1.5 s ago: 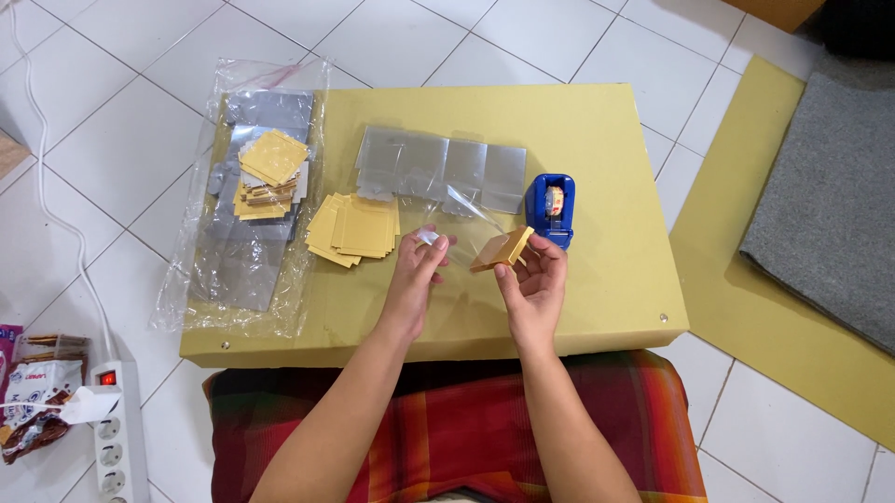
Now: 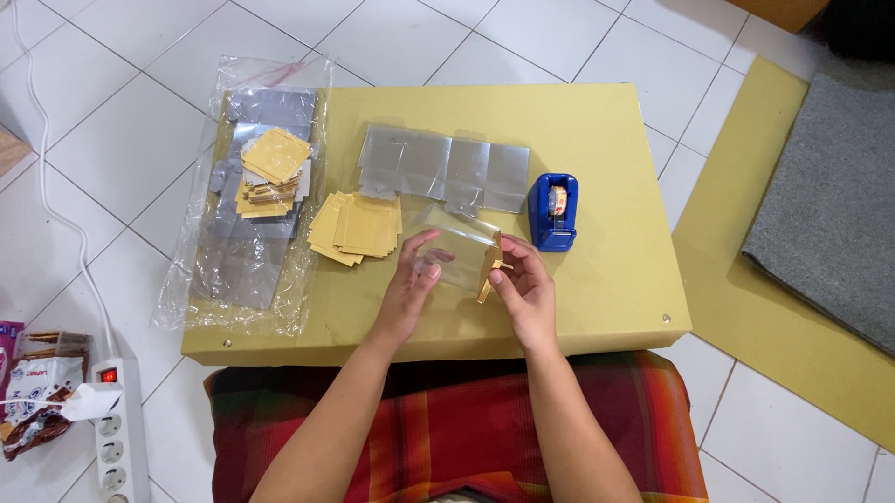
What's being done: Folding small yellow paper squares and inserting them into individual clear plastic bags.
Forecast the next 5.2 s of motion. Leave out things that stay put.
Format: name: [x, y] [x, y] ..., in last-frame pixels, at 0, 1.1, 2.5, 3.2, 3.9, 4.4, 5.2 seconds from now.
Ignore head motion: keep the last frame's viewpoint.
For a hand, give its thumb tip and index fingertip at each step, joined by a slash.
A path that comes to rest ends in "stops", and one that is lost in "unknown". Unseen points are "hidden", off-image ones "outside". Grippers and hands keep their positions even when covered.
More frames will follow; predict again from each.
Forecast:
folded yellow paper square: [489, 271] [488, 271] [480, 253] [494, 269] [497, 281] stops
clear plastic box sleeve: [457, 249] [454, 255] [439, 245] [439, 253] [438, 256] [437, 250] [442, 246]
left hand: [437, 264]/[438, 232] [439, 267]/[437, 236] [431, 266]/[429, 240] [418, 282]/[407, 248] [435, 296]/[410, 254] [447, 252]/[430, 252] [409, 235]/[426, 219]
right hand: [491, 271]/[500, 245] [503, 268]/[492, 268] [490, 276]/[486, 270] [526, 266]/[514, 274] [506, 254]/[512, 240] [452, 260]/[464, 217] [477, 221]/[471, 197]

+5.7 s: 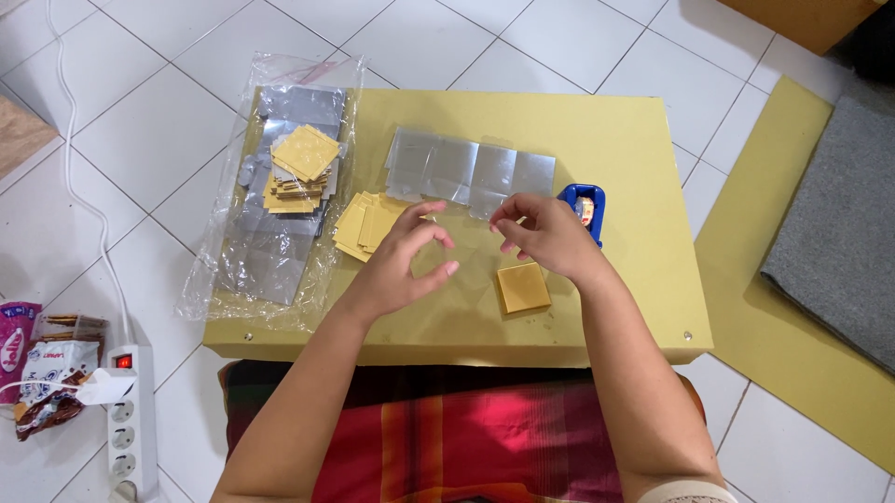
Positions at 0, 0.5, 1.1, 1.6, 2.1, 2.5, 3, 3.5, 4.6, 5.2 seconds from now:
folded yellow paper square: [523, 288] [523, 288] [518, 288] [532, 259] [479, 220] [479, 218] [472, 232] [463, 238] [452, 250] [453, 252]
left hand: [451, 269]/[448, 250] [459, 277]/[441, 249] [455, 267]/[439, 240] [460, 271]/[444, 243] [467, 280]/[451, 245] [462, 279]/[449, 245] stops
right hand: [501, 229]/[494, 226] [497, 235]/[492, 225] [529, 328]/[509, 269] [540, 298]/[531, 236] [478, 262]/[476, 184] [479, 256]/[480, 171] [480, 266]/[462, 202] [471, 268]/[449, 213] [453, 270]/[442, 229] [458, 268]/[449, 235]

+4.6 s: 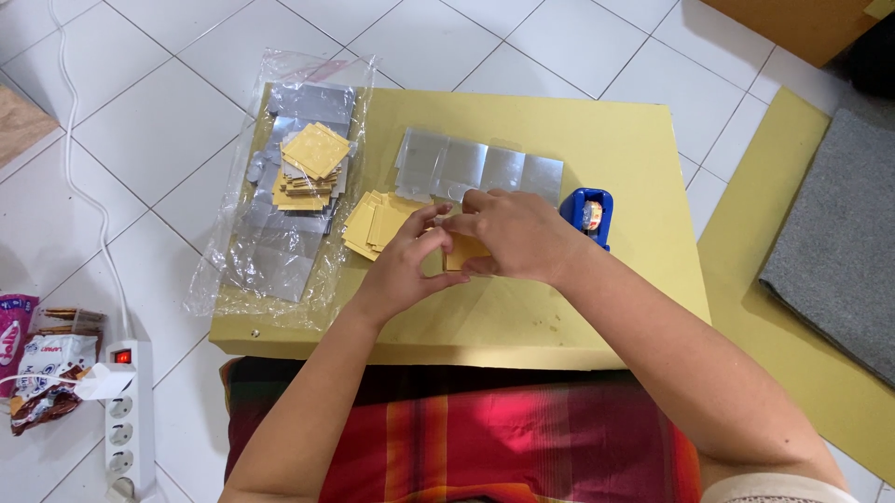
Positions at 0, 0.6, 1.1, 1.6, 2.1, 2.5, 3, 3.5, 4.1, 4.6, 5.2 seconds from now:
folded yellow paper square: [464, 251] [465, 253] [460, 252] [463, 249] [463, 246] [469, 243] [470, 244] [469, 281] [466, 312] [451, 304] [442, 248]
clear plastic box sleeve: [467, 256] [468, 256] [467, 255] [467, 255] [466, 255] [466, 263] [466, 264] [451, 294] [441, 335] [442, 312] [444, 231]
left hand: [466, 283]/[444, 254] [469, 282]/[447, 254] [469, 278]/[449, 257] [469, 277]/[449, 251] [467, 290]/[438, 209] [458, 281]/[438, 229] [457, 277]/[430, 236] [440, 291]/[436, 266] [432, 304]/[436, 289] [434, 283]/[440, 271] [425, 244]/[408, 210]
right hand: [463, 271]/[453, 230] [468, 269]/[459, 236] [463, 267]/[455, 238] [464, 262]/[460, 234] [469, 259]/[468, 236] [482, 237]/[455, 242] [473, 252]/[451, 245] [479, 267]/[457, 257] [466, 307]/[450, 289] [458, 285]/[449, 279] [498, 244]/[499, 203]

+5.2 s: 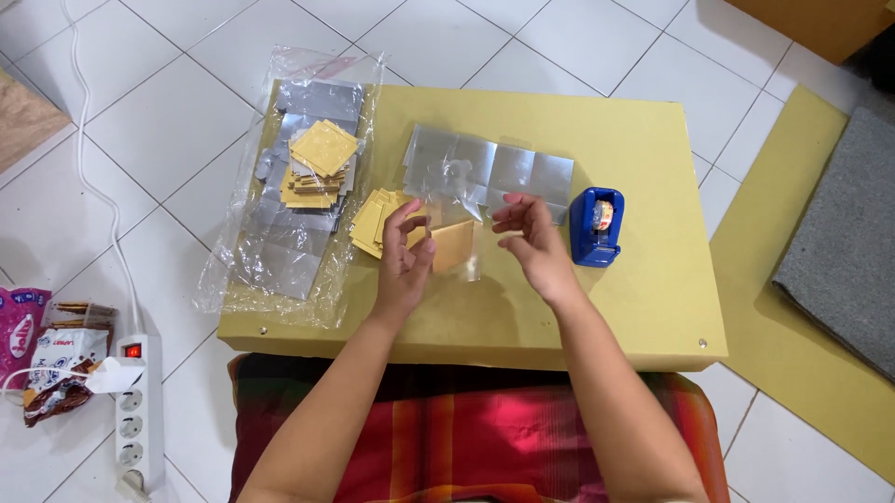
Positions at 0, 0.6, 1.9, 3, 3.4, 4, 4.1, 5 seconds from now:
folded yellow paper square: [450, 245] [456, 244] [477, 281] [480, 282] [485, 276] [488, 285] [488, 285] [484, 313]
clear plastic box sleeve: [452, 228] [448, 226] [459, 268] [464, 271] [472, 264] [487, 269] [487, 269] [514, 270]
left hand: [433, 241]/[416, 206] [448, 255]/[402, 213] [467, 302]/[459, 270] [458, 301]/[465, 289] [474, 298]/[474, 275] [486, 320]/[431, 253] [470, 324]/[434, 260] [477, 350]/[448, 292]
right hand: [507, 241]/[508, 199] [475, 268]/[482, 242] [516, 289]/[520, 243] [505, 287]/[522, 263] [513, 298]/[522, 273] [511, 319]/[522, 249] [510, 312]/[528, 242] [553, 291]/[553, 271]

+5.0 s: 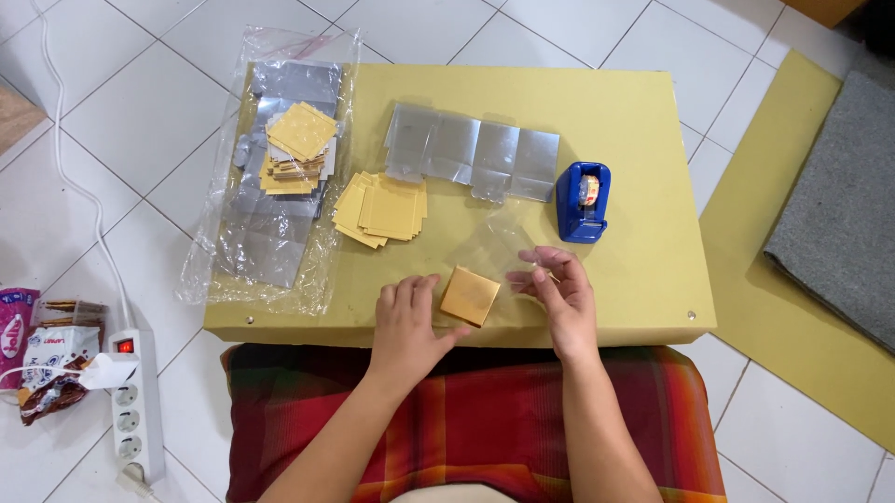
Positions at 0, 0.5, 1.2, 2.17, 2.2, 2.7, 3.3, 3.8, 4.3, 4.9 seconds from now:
folded yellow paper square: [470, 296] [474, 297] [463, 297] [452, 288] [452, 287] [456, 273] [450, 306] [446, 270] stops
clear plastic box sleeve: [499, 251] [496, 258] [496, 259] [493, 257] [493, 256] [512, 236] [511, 221] stops
left hand: [465, 334]/[434, 277] [459, 319]/[445, 304] [446, 315]/[439, 305] [449, 307]/[428, 276] [448, 306]/[429, 278] [446, 299]/[432, 273] [445, 335]/[450, 322] [456, 299]/[466, 294] [435, 294]/[432, 291] [437, 293]/[429, 288]
right hand: [539, 271]/[539, 251] [525, 288]/[528, 262] [533, 296]/[535, 288] [536, 284]/[538, 274] [536, 284]/[538, 274] [545, 257]/[541, 252] [457, 340]/[460, 292] [475, 302]/[470, 292] [470, 290]/[476, 292] [472, 286]/[475, 287]

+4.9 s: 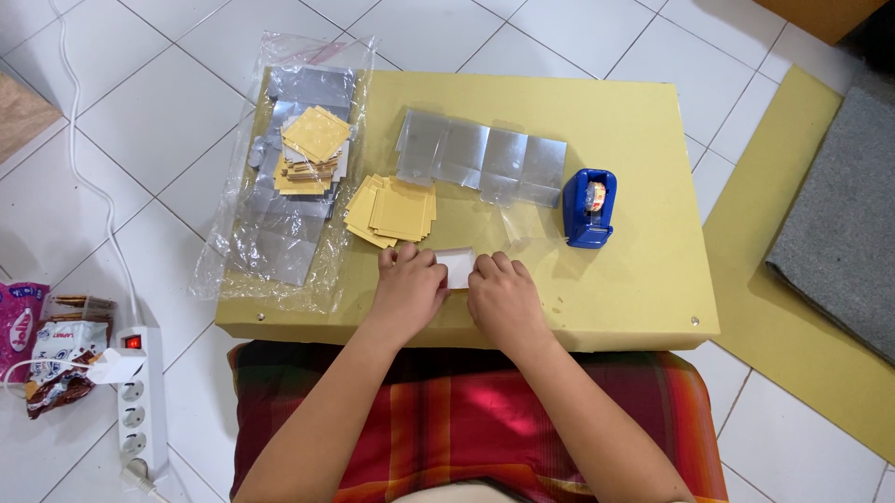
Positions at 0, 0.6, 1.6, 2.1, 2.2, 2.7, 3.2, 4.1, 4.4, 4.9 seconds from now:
folded yellow paper square: [454, 268] [455, 266] [453, 269] [449, 270] [458, 276] [498, 295] [540, 297] [537, 258] [532, 259] [545, 258]
clear plastic box sleeve: [520, 224] [520, 224] [520, 224] [520, 224] [520, 224] [520, 224] [519, 229] [497, 228] [494, 225] [484, 228]
left hand: [444, 294]/[437, 289] [441, 287]/[438, 280] [443, 296]/[434, 277] [437, 297]/[432, 292] [440, 297]/[434, 294] [469, 294]/[469, 291] [518, 265]/[487, 196] [468, 215]/[467, 229] [487, 241]/[461, 225] [482, 258]/[445, 230]
right hand: [479, 288]/[482, 288] [467, 277]/[469, 284] [466, 288]/[470, 275] [470, 294]/[471, 279] [477, 304]/[487, 270] [500, 329]/[537, 269] [550, 333]/[559, 264] [536, 290]/[586, 221] [532, 291]/[577, 220] [537, 285]/[586, 247]

